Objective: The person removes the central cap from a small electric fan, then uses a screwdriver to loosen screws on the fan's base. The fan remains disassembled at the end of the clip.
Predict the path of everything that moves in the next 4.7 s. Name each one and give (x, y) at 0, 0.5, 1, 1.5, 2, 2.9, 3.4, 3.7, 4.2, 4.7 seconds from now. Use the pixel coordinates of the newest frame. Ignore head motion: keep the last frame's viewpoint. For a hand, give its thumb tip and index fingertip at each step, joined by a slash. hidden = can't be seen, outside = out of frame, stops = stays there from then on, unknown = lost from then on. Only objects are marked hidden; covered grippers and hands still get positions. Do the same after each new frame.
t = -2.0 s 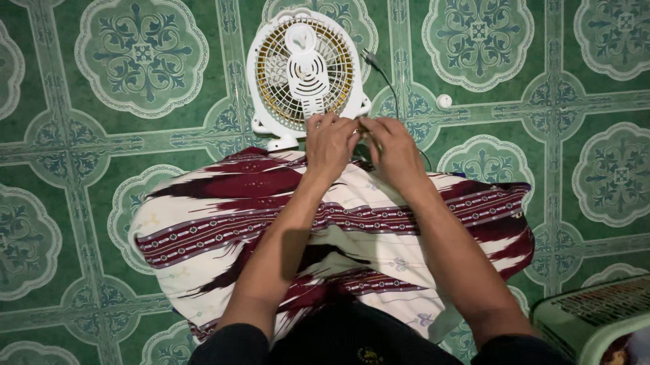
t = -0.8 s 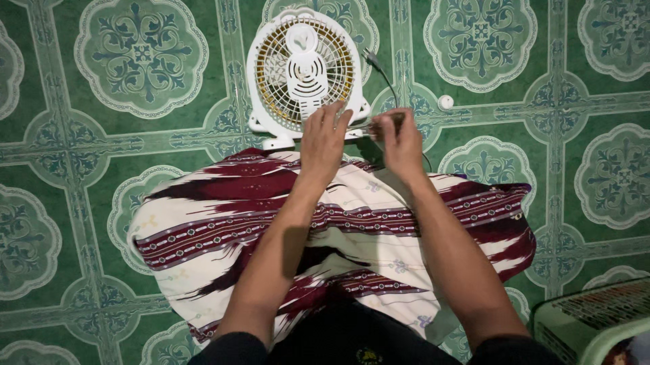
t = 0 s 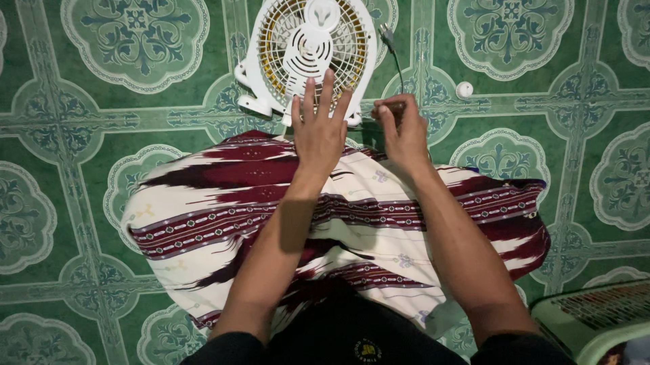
brown-handled screwdriver: (382, 111) (376, 113) (370, 117) (369, 116) (368, 118) (384, 106) (379, 111) (399, 104) (394, 105) (383, 112)
left hand: (343, 120)/(350, 89) (337, 114)/(339, 80) (329, 115)/(298, 67) (312, 104)/(308, 67) (314, 102)/(304, 64) (352, 107)/(354, 96) (328, 87)/(335, 93) (338, 85)/(342, 80) (359, 113)/(364, 104) (361, 121)/(367, 93)
right hand: (383, 107)/(386, 103) (371, 116)/(378, 105) (371, 112)/(375, 110) (380, 119)/(375, 112) (376, 120)/(372, 109) (382, 112)/(385, 103) (373, 120)/(374, 108) (391, 109)/(395, 103) (395, 104)/(391, 98) (383, 111)/(382, 109)

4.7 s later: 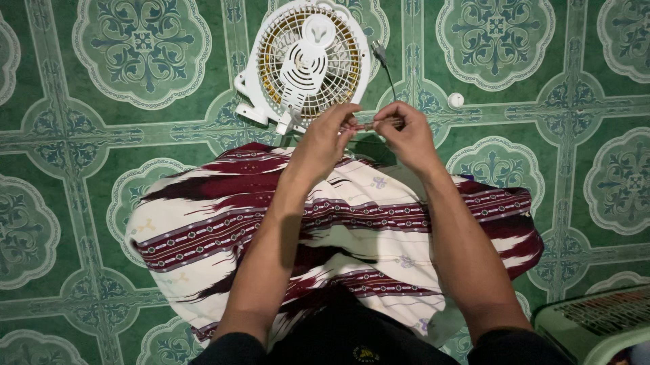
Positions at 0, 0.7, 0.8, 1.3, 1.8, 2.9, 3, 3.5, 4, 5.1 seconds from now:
brown-handled screwdriver: (378, 125) (373, 125) (374, 126) (377, 129) (373, 128) (399, 111) (395, 114) (386, 116) (380, 113) (364, 124)
left hand: (357, 133)/(362, 107) (360, 131)/(359, 105) (352, 122)/(349, 97) (339, 138)/(346, 129) (339, 143)/(343, 137) (349, 120)/(351, 113) (354, 123)/(357, 119) (359, 123)/(358, 118) (359, 123)/(359, 111) (339, 112)/(339, 102)
right hand: (378, 124)/(377, 122) (372, 132)/(368, 122) (374, 129)/(371, 121) (371, 131)/(368, 125) (366, 131)/(367, 124) (403, 105)/(401, 106) (392, 112)/(389, 111) (380, 115)/(385, 113) (376, 114)/(375, 108) (364, 131)/(360, 117)

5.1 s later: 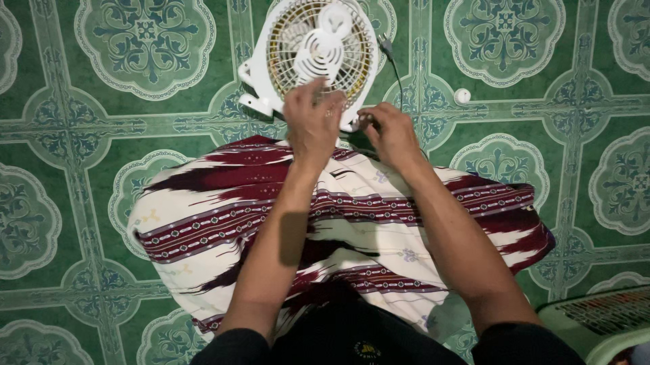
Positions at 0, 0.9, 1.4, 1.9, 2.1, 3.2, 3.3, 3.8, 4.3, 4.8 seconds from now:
left hand: (341, 107)/(340, 97) (374, 121)/(384, 110) (329, 120)/(293, 58) (298, 117)/(297, 58) (298, 115)/(295, 54) stops
right hand: (365, 127)/(362, 113) (372, 119)/(379, 108) (374, 116)/(380, 115) (375, 119)/(378, 116) (381, 125)/(376, 120) (379, 123)/(374, 117) (378, 123)/(372, 117) (376, 122)/(382, 117) (376, 126)/(378, 116) (380, 126)/(372, 119)

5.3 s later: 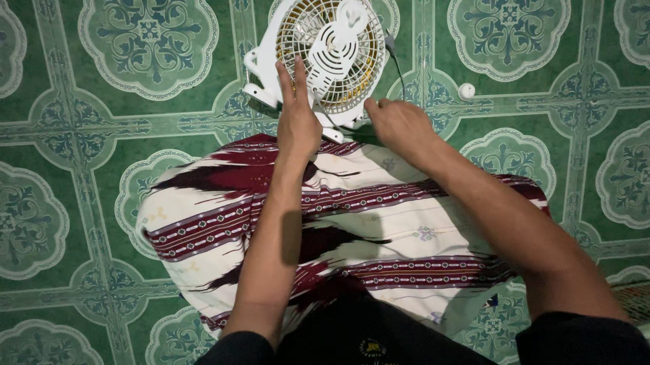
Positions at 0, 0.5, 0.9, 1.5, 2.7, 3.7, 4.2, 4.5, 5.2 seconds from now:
brown-handled screwdriver: (367, 121) (369, 120) (370, 118) (375, 114) (380, 113) (381, 113) (380, 111) (381, 110) (375, 111)
left hand: (301, 116)/(293, 55) (302, 115)/(291, 55) (302, 112)/(282, 71) (304, 106)/(285, 74) (309, 102)/(295, 73) (308, 105)/(294, 76) (310, 105)/(300, 79) stops
right hand: (379, 116)/(376, 108) (376, 112)/(377, 104) (370, 114)/(380, 102) (376, 113)/(387, 107) (377, 116)/(384, 105) (389, 102)/(398, 107) (383, 106)/(386, 101) (383, 110)/(384, 101) (376, 111)/(380, 96)

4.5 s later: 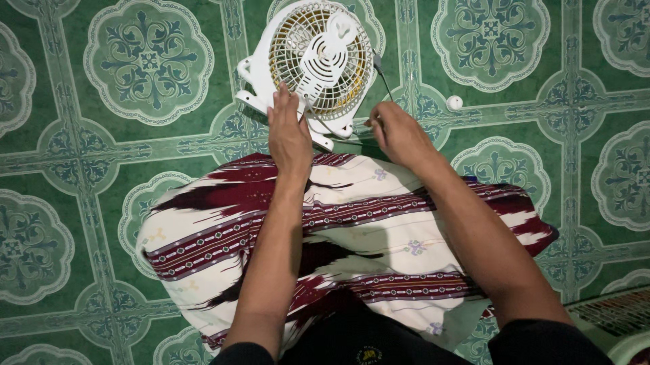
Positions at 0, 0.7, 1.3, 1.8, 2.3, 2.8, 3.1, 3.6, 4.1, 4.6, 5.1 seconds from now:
left hand: (304, 119)/(296, 95) (303, 119)/(294, 94) (303, 117)/(293, 95) (301, 116)/(293, 93) (301, 115)/(292, 92) (302, 119)/(293, 95) (303, 120)/(294, 97) (302, 118)/(293, 94) (302, 115)/(290, 94) (334, 122)/(329, 110) (342, 133)/(344, 123)
right hand: (373, 122)/(374, 114) (367, 124)/(370, 109) (369, 124)/(369, 107) (366, 125)/(372, 108) (367, 122)/(367, 100) (368, 122)/(364, 100) (365, 125)/(365, 101) (369, 122)/(366, 96) (367, 128)/(364, 101) (366, 127)/(362, 102) (367, 131)/(363, 115)

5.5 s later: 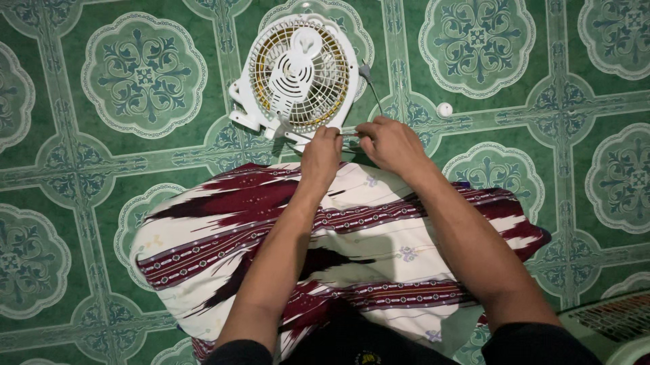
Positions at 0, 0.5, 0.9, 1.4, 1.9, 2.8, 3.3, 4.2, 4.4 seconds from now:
brown-handled screwdriver: (359, 134) (362, 134) (375, 132) (440, 91) (494, 138) (471, 131) (470, 121) (361, 145) (359, 148)
left hand: (340, 137)/(339, 134) (338, 137)/(336, 131) (337, 135)/(337, 130) (372, 119)/(374, 123) (435, 109)/(430, 109) (436, 111)/(434, 107) (434, 105)/(432, 99) (320, 145)/(308, 138) (323, 143)/(309, 133)
right hand: (365, 138)/(359, 132) (369, 138)/(362, 134) (381, 132)/(373, 129) (446, 97)/(434, 89) (499, 133)/(497, 125) (476, 133)/(473, 119) (472, 128)/(471, 112) (357, 149)/(360, 141) (352, 153)/(354, 145)

